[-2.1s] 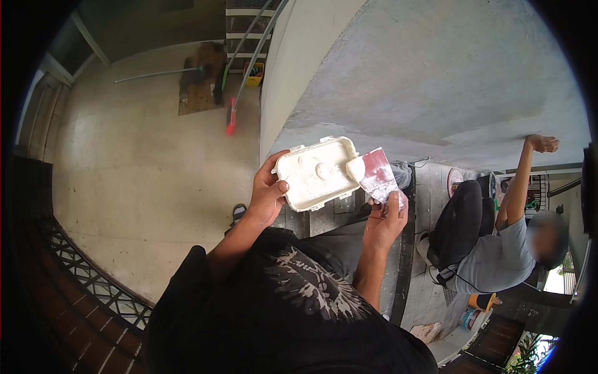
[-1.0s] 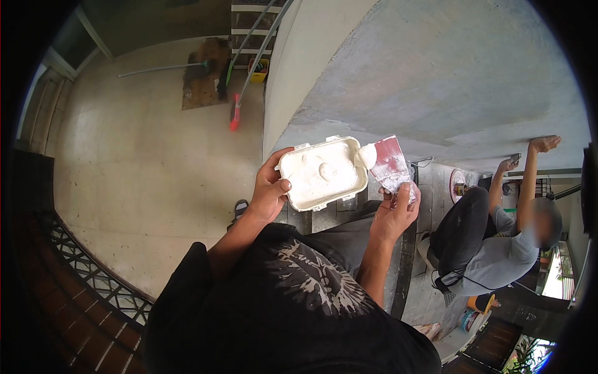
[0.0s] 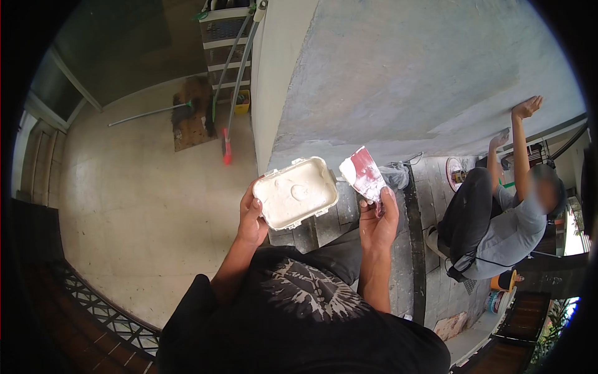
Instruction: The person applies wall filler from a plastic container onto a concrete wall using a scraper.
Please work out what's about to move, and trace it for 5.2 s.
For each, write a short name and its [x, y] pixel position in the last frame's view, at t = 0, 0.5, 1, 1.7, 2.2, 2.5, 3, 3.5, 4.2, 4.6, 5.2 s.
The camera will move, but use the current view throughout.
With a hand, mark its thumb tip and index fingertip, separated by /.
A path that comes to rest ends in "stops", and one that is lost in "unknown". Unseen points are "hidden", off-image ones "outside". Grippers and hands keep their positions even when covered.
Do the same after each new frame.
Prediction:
white plastic filler container: [295, 193] [296, 191] [255, 191] [217, 188] [210, 189] [211, 184] [218, 185] [213, 185] [216, 185] [212, 186] [206, 186]
red scraper: [364, 175] [360, 174] [438, 124] [506, 28] outside outside [514, 26] [535, 39] [523, 23] hidden hidden
left hand: [257, 200]/[268, 177] [257, 199]/[268, 176] [220, 203]/[229, 180] [182, 207]/[190, 182] [178, 211]/[187, 185] [178, 205]/[187, 180] stops
right hand: [388, 189]/[382, 186] [385, 187]/[379, 183] [454, 162]/[446, 144] [487, 37]/[497, 30] outside [425, 3]/outside [496, 38]/[516, 31] [540, 41]/[536, 48] unknown

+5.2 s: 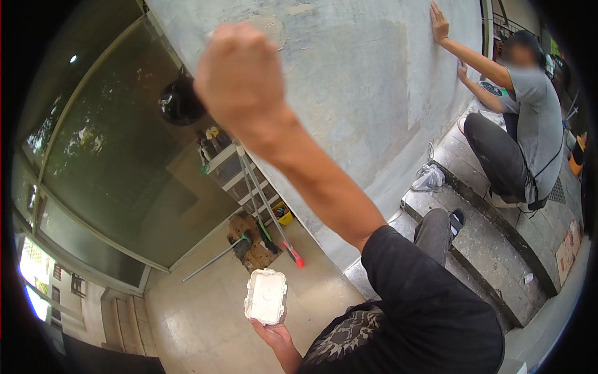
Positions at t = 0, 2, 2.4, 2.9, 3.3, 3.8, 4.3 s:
white plastic filler container: [265, 296] [273, 285] [268, 290] [270, 289] [269, 290] [267, 291] [257, 295]
red scraper: hidden [346, 25] [319, 22] [315, 9] [285, 81] [348, 56] [309, 48]
left hand: [247, 320]/[249, 302] [254, 306]/[258, 290] [250, 311]/[254, 295] [251, 311]/[253, 294] [250, 312]/[253, 296] [248, 314]/[251, 296] [238, 316]/[240, 300]
right hand: [213, 45]/[223, 51] [371, 22]/[371, 29] [338, 15]/[340, 21] [323, 6]/[328, 10] [298, 100]/[283, 90] [367, 54]/[364, 56] [334, 45]/[328, 48]

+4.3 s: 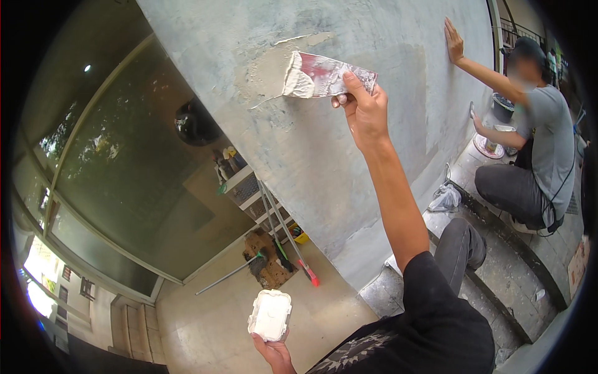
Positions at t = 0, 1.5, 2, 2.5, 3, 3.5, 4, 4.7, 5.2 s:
red scraper: [325, 77] [267, 95] [286, 81] [296, 77] [308, 54] [310, 87] [311, 107] [292, 136] [363, 106]
right hand: [350, 74]/[344, 77] [280, 124]/[270, 108] [301, 104]/[285, 94] [309, 104]/[297, 90] [319, 82]/[308, 67] [325, 111]/[312, 96] [324, 118]/[313, 104] [313, 156]/[298, 146] [369, 110]/[367, 96]

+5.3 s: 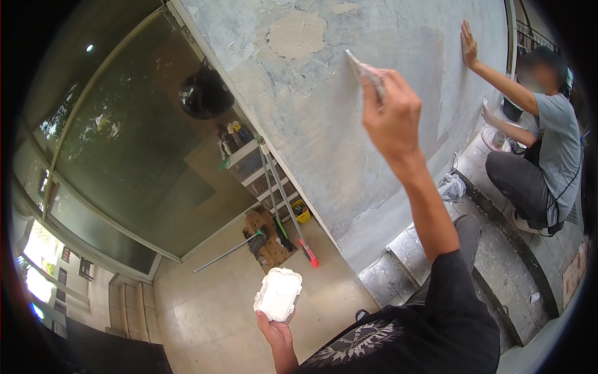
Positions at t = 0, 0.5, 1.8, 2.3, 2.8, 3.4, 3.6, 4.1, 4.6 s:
white plastic filler container: [278, 295] [278, 296] [275, 295] [274, 294] [276, 290] [275, 283] [277, 278] [281, 274] [299, 275]
red scraper: [367, 73] [314, 55] outside [359, 23] outside [379, 26] outside [384, 41] [379, 70]
left hand: [256, 312]/[260, 296] [256, 314]/[260, 299] [254, 314]/[259, 298] [256, 311]/[262, 296] [256, 310]/[261, 294] [252, 304]/[257, 288] [255, 298]/[261, 282] [259, 294]/[266, 279] [275, 293]/[281, 279]
right hand: [368, 81]/[366, 66] [317, 66]/[312, 56] [375, 15]/outside [375, 52]/[360, 37] outside [398, 37]/[380, 23] [396, 7]/outside [404, 56]/[386, 40] [395, 92]/[381, 77]

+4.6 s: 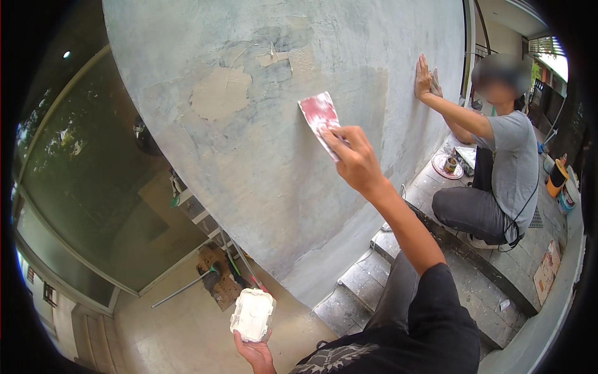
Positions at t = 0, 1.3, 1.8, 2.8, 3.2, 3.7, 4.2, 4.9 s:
red scraper: [322, 120] [289, 57] [294, 28] [335, 41] [341, 110] [326, 46] [354, 28] [376, 11]
right hand: [337, 141]/[323, 128] [313, 74]/[289, 62] [306, 39]/[283, 26] [351, 62]/[338, 45] [363, 119]/[345, 105] [347, 62]/[329, 49] [366, 50]/[351, 32] [364, 12]/[352, 2]

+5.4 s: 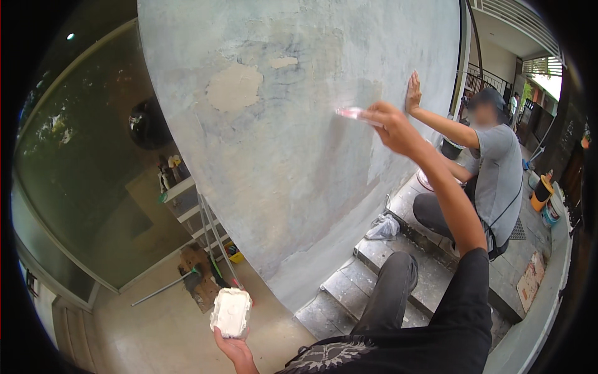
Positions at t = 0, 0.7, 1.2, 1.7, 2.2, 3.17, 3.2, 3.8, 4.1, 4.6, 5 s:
white plastic filler container: [231, 312] [234, 316] [234, 321] [226, 321] [224, 320] [220, 318] [220, 319] [224, 318] [232, 318] [234, 312] [231, 310]
red scraper: [358, 114] [349, 159] [375, 131] [374, 123] [361, 95] [378, 82] [383, 68] [373, 60] [353, 87] [348, 94] [373, 39]
left hand: [213, 329]/[218, 316] [216, 332]/[219, 320] [216, 339]/[219, 327] [210, 339]/[213, 327] [207, 338]/[211, 326] [203, 336]/[206, 323] [203, 336]/[206, 323] [208, 335]/[210, 322] [217, 335]/[219, 322] [216, 330]/[220, 317] [214, 328]/[217, 315]
right hand: [373, 119]/[360, 108] [365, 164]/[352, 152] [387, 134]/[388, 138] [387, 126]/[386, 128] [365, 89]/[365, 95] [385, 91]/[380, 82] [386, 80]/[381, 70] [388, 78]/[377, 65] [367, 101]/[354, 89] [365, 112]/[350, 100] [388, 60]/[375, 44]

